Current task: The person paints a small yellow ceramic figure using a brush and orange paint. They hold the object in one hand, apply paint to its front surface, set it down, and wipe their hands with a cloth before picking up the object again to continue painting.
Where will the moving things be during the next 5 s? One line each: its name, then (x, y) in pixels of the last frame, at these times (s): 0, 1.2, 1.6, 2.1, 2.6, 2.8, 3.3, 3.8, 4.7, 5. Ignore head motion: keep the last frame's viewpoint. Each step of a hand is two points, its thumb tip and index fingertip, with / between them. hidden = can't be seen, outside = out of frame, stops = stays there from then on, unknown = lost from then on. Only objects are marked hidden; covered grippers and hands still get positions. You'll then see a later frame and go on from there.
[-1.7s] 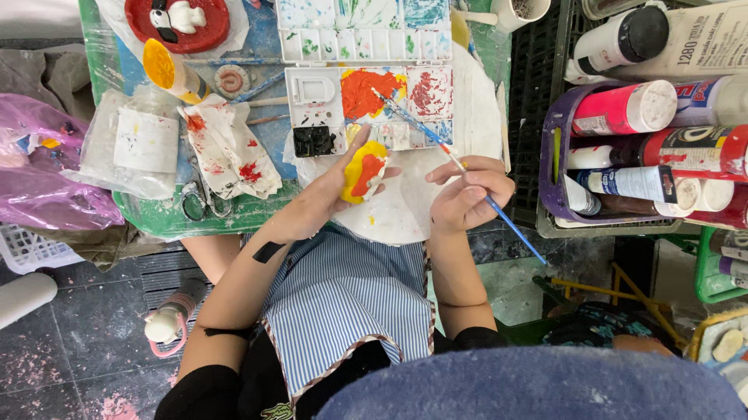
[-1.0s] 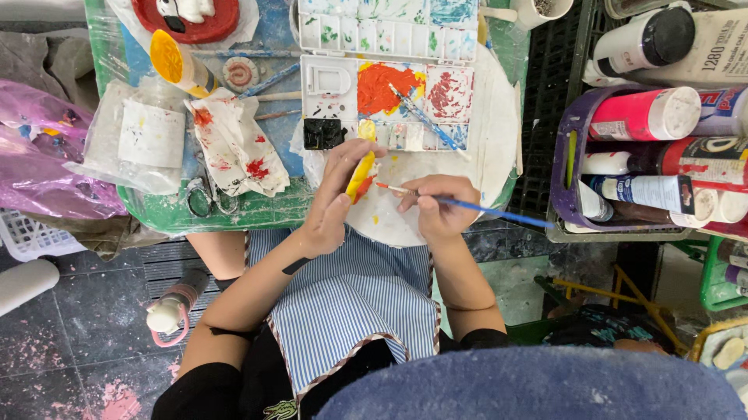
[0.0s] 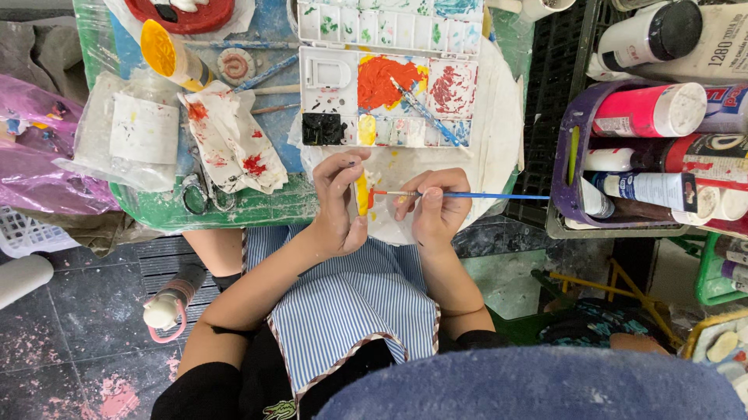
small yellow ceramic figure: (362, 194) (362, 195) (362, 195) (361, 194) (363, 195) (363, 196) (362, 195) (362, 194) (356, 182) (383, 183)
long blue paintbrush with orange tip: (459, 195) (458, 201) (458, 201) (460, 202) (460, 203) (460, 203) (460, 203) (461, 202) (476, 201) (510, 216)
left hand: (366, 210)/(359, 166) (365, 209)/(358, 168) (364, 209)/(359, 168) (365, 208)/(360, 169) (364, 210)/(361, 170) (365, 210)/(360, 171) (364, 209)/(359, 170) (366, 209)/(361, 169) (356, 201)/(353, 152) (371, 155)/(403, 144)
right hand: (435, 188)/(429, 186) (426, 193)/(422, 189) (427, 195)/(423, 190) (430, 196)/(422, 189) (430, 198)/(422, 191) (428, 197)/(420, 192) (428, 197)/(420, 191) (432, 195)/(424, 188) (455, 190)/(442, 182) (515, 180)/(495, 168)

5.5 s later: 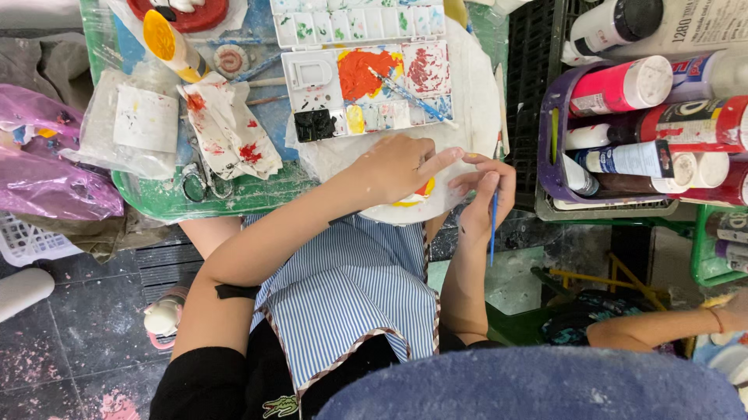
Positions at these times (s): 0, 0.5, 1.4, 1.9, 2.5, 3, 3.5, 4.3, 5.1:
small yellow ceramic figure: (416, 189) (398, 183) stops
long blue paintbrush with orange tip: (494, 208) (483, 205) (527, 81) (458, 29) (421, 70) stops
left hand: (450, 160)/(430, 162) (356, 187)/(361, 167) (240, 177)/(236, 166) (234, 175)/(230, 166) (201, 222)/(195, 216) (231, 273)/(233, 261) (237, 263)/(237, 261) (178, 281)/(151, 263) (374, 239)/(358, 177)
right hand: (494, 172)/(481, 169) (467, 171)/(465, 168) (506, 74)/(487, 72) (442, 32)/(429, 37) (456, 153)/(453, 153) (413, 266)/(412, 252) (413, 248)/(421, 243) (443, 259)/(448, 251) (451, 70)/(450, 46)

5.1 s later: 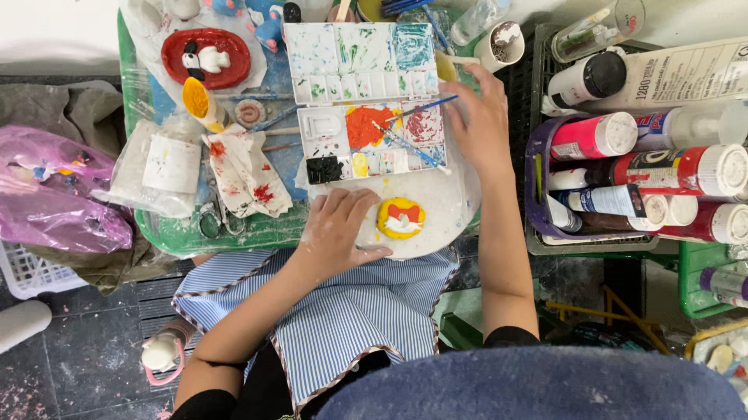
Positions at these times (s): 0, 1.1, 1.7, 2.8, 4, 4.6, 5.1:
small yellow ceramic figure: (401, 218) (364, 207) (341, 212) (360, 187) (357, 195) stops
long blue paintbrush with orange tip: (418, 110) (447, 104) (434, 114) (447, 209) (442, 212) (442, 217) (446, 218)
left hand: (386, 255)/(373, 198) (360, 232)/(333, 196) (317, 225)/(323, 177) (333, 192)/(347, 168) stops
right hand: (449, 107)/(448, 88) (449, 99)/(440, 100) (441, 109)/(433, 111) (445, 207)/(446, 203) (437, 206)/(435, 204) (442, 211)/(438, 205) (445, 211)/(440, 206)

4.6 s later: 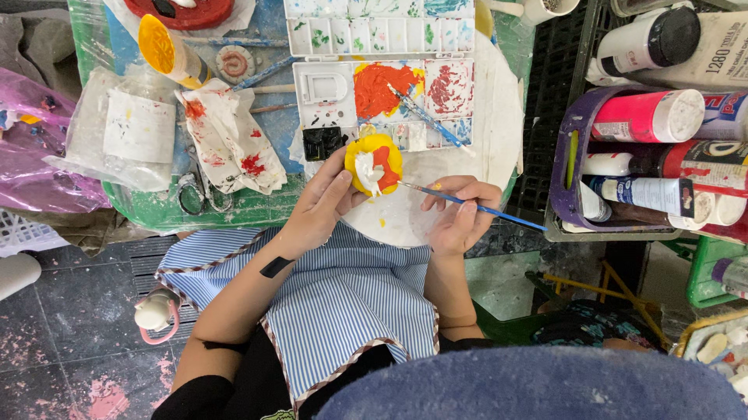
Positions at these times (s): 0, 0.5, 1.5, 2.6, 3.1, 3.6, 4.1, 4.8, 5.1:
long blue paintbrush with orange tip: (470, 205) (475, 207) (473, 206) (482, 212) (483, 207) (475, 211) (476, 208) (508, 178) (486, 168)
right hand: (474, 202)/(468, 192) (477, 202)/(471, 194) (476, 201)/(470, 193) (489, 209)/(481, 199) (491, 203)/(483, 193) (474, 209)/(470, 196) (475, 205)/(470, 192) (504, 176)/(489, 172) (477, 167)/(465, 163)

